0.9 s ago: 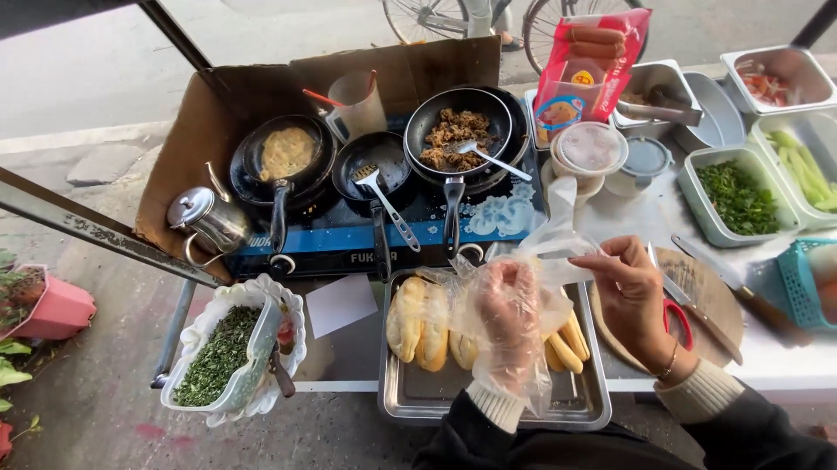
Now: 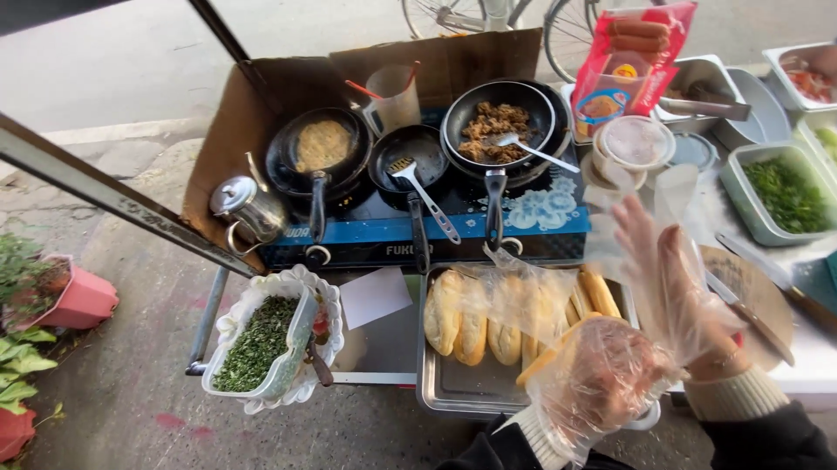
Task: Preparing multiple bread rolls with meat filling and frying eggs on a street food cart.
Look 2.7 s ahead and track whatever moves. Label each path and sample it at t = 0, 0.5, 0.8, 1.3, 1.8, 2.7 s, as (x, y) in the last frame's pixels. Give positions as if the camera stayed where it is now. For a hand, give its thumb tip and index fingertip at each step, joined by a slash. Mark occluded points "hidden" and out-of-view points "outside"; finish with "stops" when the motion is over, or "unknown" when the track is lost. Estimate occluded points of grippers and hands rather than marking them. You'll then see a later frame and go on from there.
slotted metal spatula: (424, 197) (424, 197) (424, 197) (424, 197) (402, 191) (349, 106)
left hand: (651, 353)/(644, 351) (517, 332)/(517, 337) (410, 305)/(403, 312) (385, 299)/(393, 284) (326, 195)/(340, 212) (334, 257)/(323, 259)
right hand: (683, 227)/(628, 193) (546, 189)/(521, 148) (442, 179)/(403, 146) (440, 209)/(417, 193) (454, 202)/(426, 201) (358, 109)/(367, 102)

